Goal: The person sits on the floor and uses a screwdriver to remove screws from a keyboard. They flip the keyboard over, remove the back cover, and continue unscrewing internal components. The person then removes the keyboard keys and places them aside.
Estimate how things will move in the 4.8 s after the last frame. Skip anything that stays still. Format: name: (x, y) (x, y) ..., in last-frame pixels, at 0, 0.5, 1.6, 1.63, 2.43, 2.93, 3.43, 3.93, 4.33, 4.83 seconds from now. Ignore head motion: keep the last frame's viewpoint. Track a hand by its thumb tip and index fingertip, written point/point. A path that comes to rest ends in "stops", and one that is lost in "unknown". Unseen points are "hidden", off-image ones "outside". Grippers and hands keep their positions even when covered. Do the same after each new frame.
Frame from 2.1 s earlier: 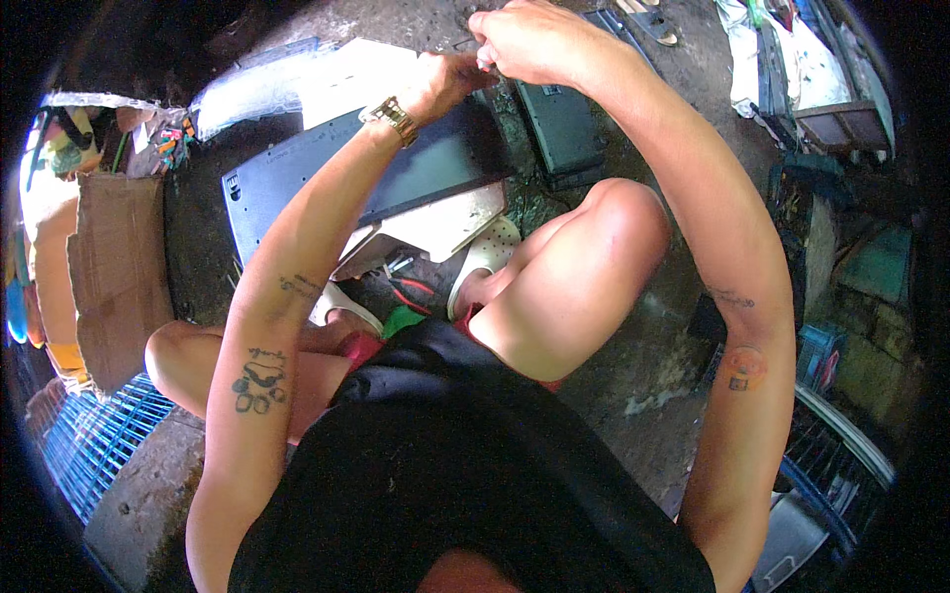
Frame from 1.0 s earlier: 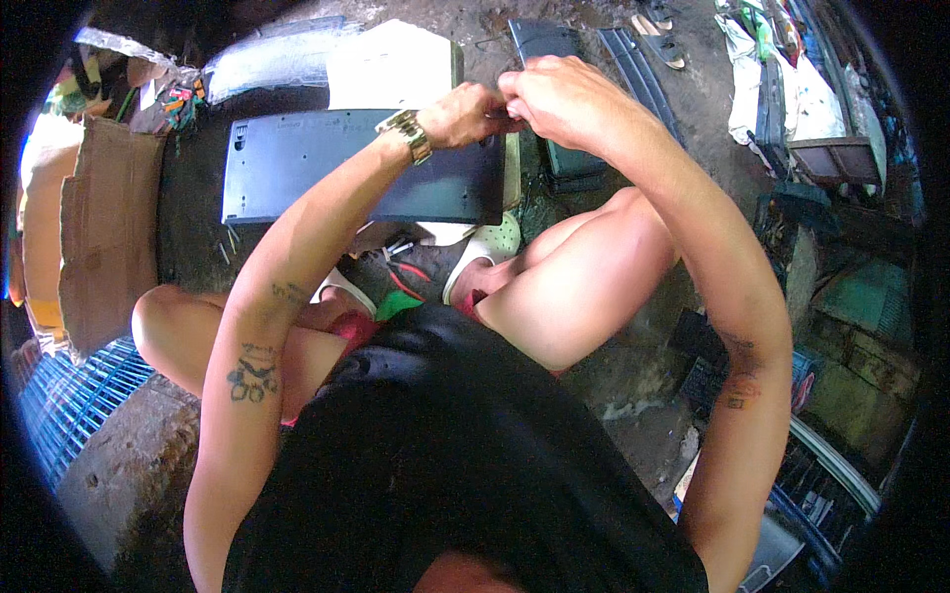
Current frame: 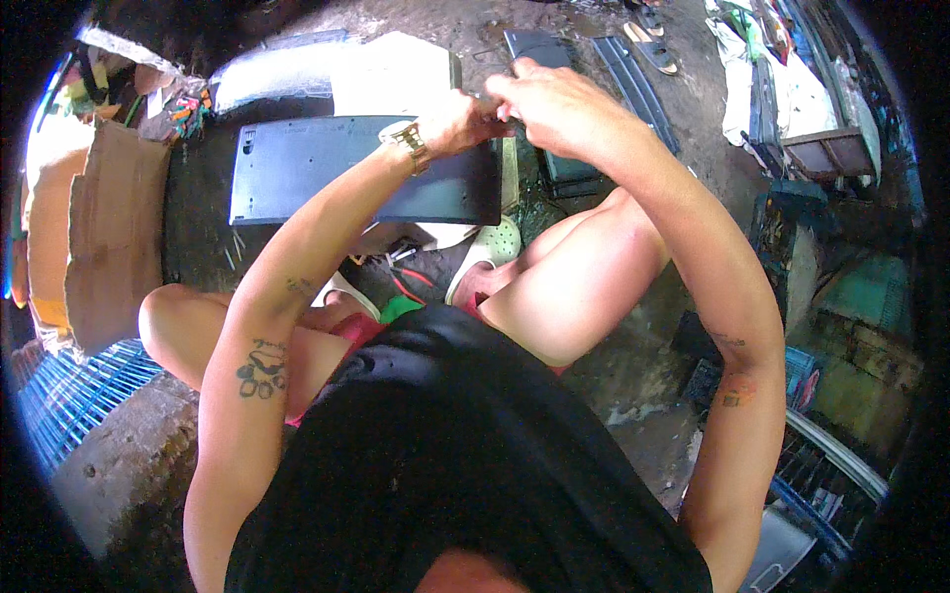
black computer keyboard: (361, 163) (361, 163) (382, 160) stops
red-handled screwdriver: (497, 111) (500, 108) (463, 80) (462, 78) (436, 53) (432, 61) (433, 60) (433, 65) (429, 67) (435, 61)
left hand: (508, 134)/(497, 124) (504, 134)/(497, 123) (280, 169)/(240, 186) (281, 168)/(240, 186) (282, 167)/(241, 183) (415, 88)/(414, 68) (428, 71)/(431, 66) (436, 80)/(430, 69) stops
right hand: (513, 118)/(505, 96) (511, 104)/(512, 94) (488, 85)/(491, 71) (482, 80)/(486, 68) (437, 35)/(445, 28) (428, 58)/(431, 48) (437, 60)/(427, 50) (439, 64)/(429, 47) (426, 70)/(411, 47) (443, 53)/(432, 36)

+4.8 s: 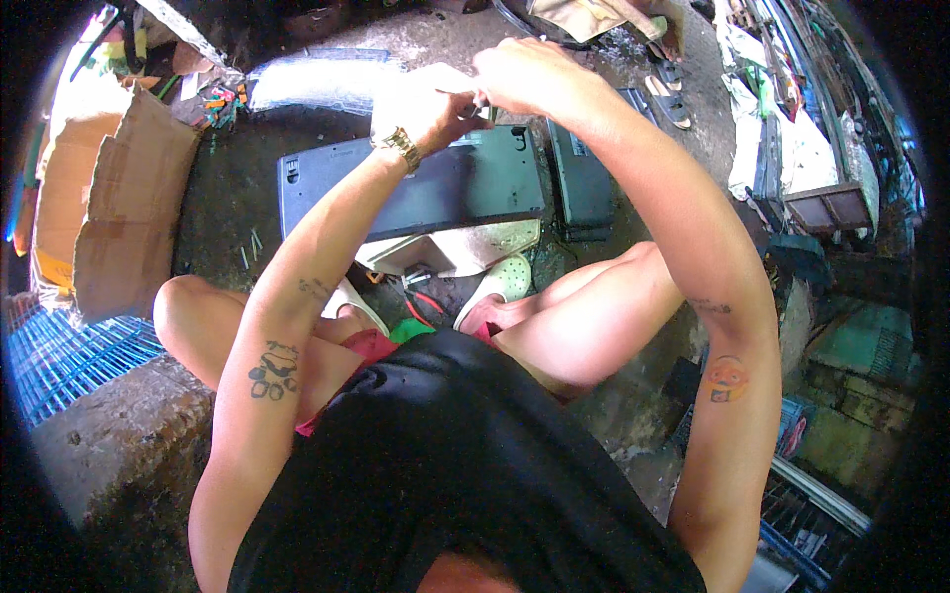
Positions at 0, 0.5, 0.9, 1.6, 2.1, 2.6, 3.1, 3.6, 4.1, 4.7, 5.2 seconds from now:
red-handled screwdriver: (481, 99) (471, 73) (467, 124) (471, 143) (463, 138) (459, 125) (475, 237) (452, 249) (497, 242) (515, 218) (501, 219)
left hand: (482, 119)/(469, 102) (475, 99)/(472, 94) (473, 159)/(465, 155) (468, 159)/(468, 152) (471, 156)/(467, 136) (462, 129)/(455, 117) (377, 35)/outside (386, 155)/(388, 115) (375, 243)/(383, 180) (428, 226)/(441, 208) (428, 224)/(433, 212)
right hand: (493, 94)/(484, 76) (469, 70)/(457, 51) (469, 129)/(465, 109) (473, 134)/(479, 124) (462, 131)/(457, 118) (485, 109)/(460, 103) (456, 255)/(467, 266) (447, 284)/(456, 286) (527, 265)/(524, 241) (543, 237)/(546, 216) (529, 244)/(534, 223)

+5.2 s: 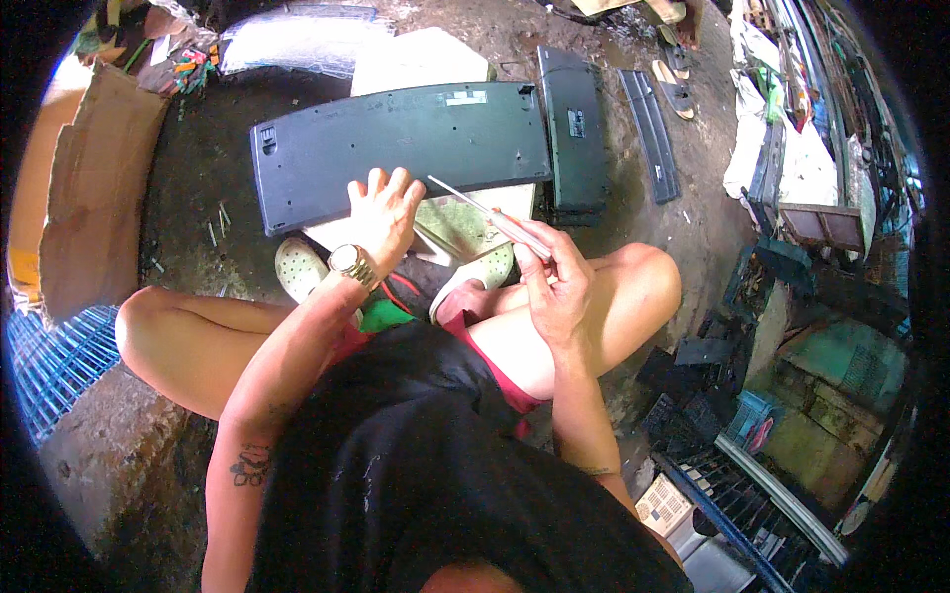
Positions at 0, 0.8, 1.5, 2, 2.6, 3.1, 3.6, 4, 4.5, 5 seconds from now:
red-handled screwdriver: (491, 215) (493, 211) (471, 216) (475, 209) (478, 209) (484, 204) (487, 206) (483, 205) stops
left hand: (408, 207)/(414, 194) (403, 208)/(411, 197) (405, 264)/(414, 244) (407, 151)/(407, 138) (402, 159)/(406, 149) (417, 156)/(411, 145) (424, 157)/(420, 144) (424, 155)/(422, 142) (423, 157)/(415, 145) (410, 147)/(414, 134)
right hand: (521, 246)/(528, 223) (518, 246)/(525, 222) (504, 242)/(507, 217) (508, 236)/(511, 211) (506, 240)/(506, 214) (515, 231)/(515, 210) (519, 231)/(521, 212) (516, 232)/(517, 211) (519, 236)/(516, 216) (513, 230)/(514, 209)

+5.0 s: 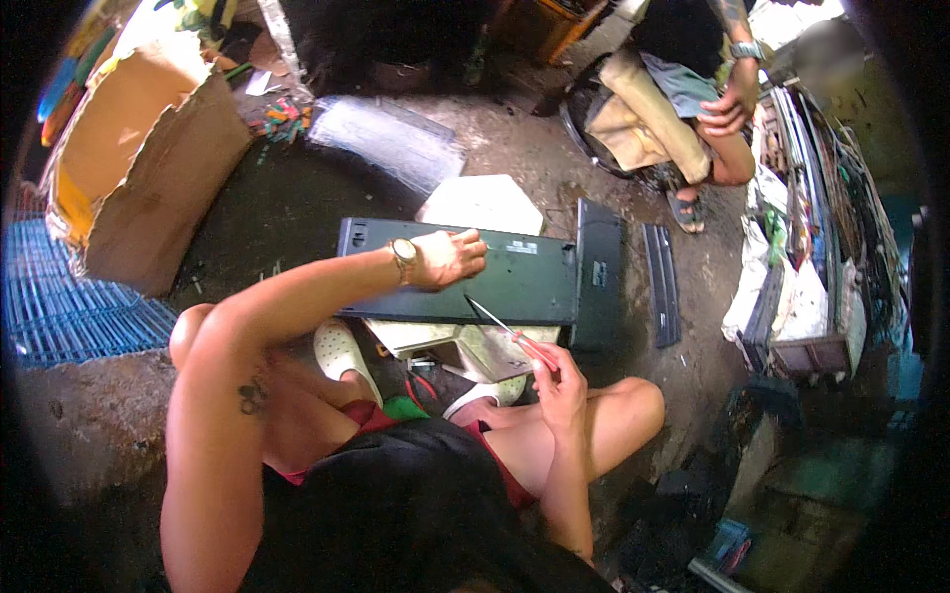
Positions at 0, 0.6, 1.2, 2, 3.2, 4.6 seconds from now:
red-handled screwdriver: (515, 335) (511, 336) (483, 344) hidden (444, 371) (482, 207)
left hand: (467, 275)/(472, 265) (455, 275)/(461, 267) (454, 276)/(460, 266) (363, 221)/(342, 207) (362, 241)/(343, 231) (482, 221)/(490, 215)
right hand: (537, 362)/(541, 345) (532, 362)/(536, 346) (505, 366)/(517, 344) (476, 288)/(479, 274) (418, 382)/(416, 380) (486, 194)/(493, 187)

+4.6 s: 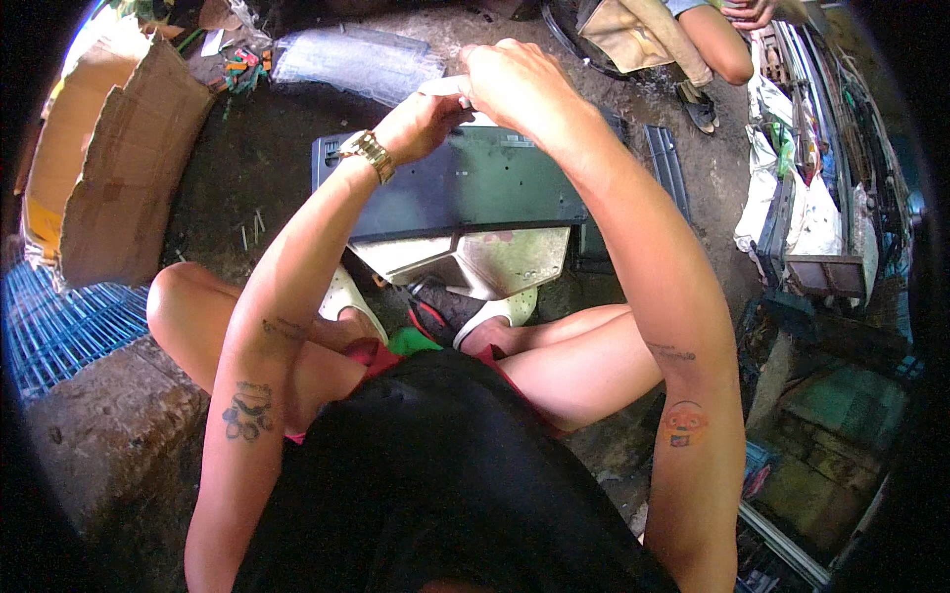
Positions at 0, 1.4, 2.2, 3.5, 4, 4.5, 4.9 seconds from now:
red-handled screwdriver: (465, 101) (490, 183) (481, 219) (420, 125) (422, 136) (413, 152) (414, 140)
left hand: (467, 118)/(476, 111) (491, 206)/(482, 191) (475, 229)/(486, 222) (415, 151)/(425, 136) (422, 159)/(431, 144) (419, 163)/(430, 153) (424, 154)/(429, 144)
right hand: (467, 83)/(475, 76) (496, 178)/(502, 167) (483, 227)/(490, 207) (424, 135)/(417, 107) (429, 137)/(421, 122) (412, 153)/(409, 130) (418, 153)/(409, 124)

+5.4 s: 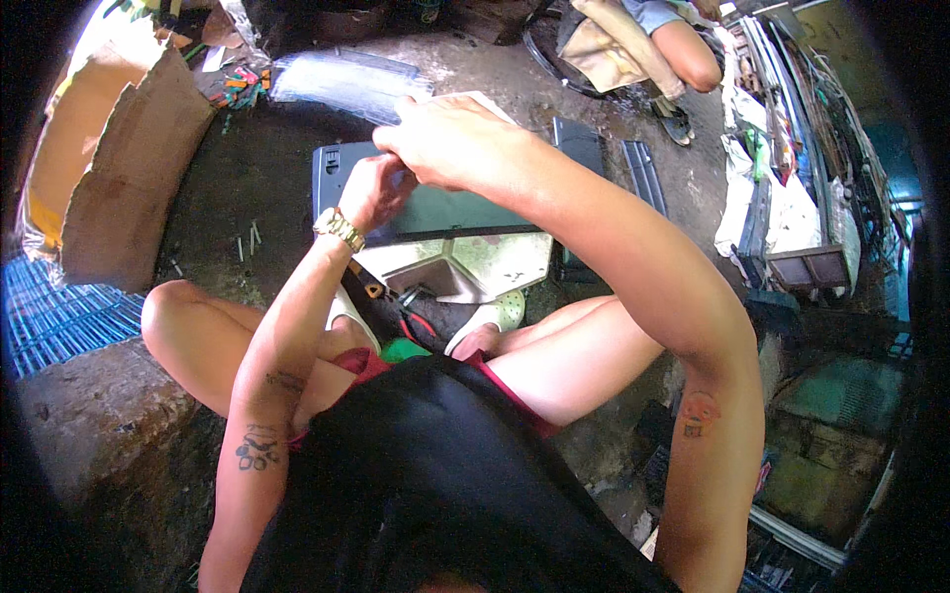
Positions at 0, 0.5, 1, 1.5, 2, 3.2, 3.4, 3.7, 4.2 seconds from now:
red-handled screwdriver: (390, 123) (371, 95) (374, 105) (377, 113) hidden (373, 101) (343, 104) (328, 155) hidden
left hand: (411, 172)/(413, 168) (380, 117)/(387, 110) (385, 135)/(386, 130) (385, 131)/(385, 130) (393, 132)/(392, 127) (382, 120)/(380, 114) (346, 121)/(354, 115) (332, 160)/(345, 156) (346, 177)/(346, 173)
right hand: (412, 161)/(393, 141) (378, 95)/(360, 80) (369, 91)/(372, 83) (376, 118)/(373, 98) (385, 109)/(379, 97) (351, 85)/(350, 64) (330, 93)/(333, 77) (324, 147)/(321, 134) (318, 164)/(321, 145)

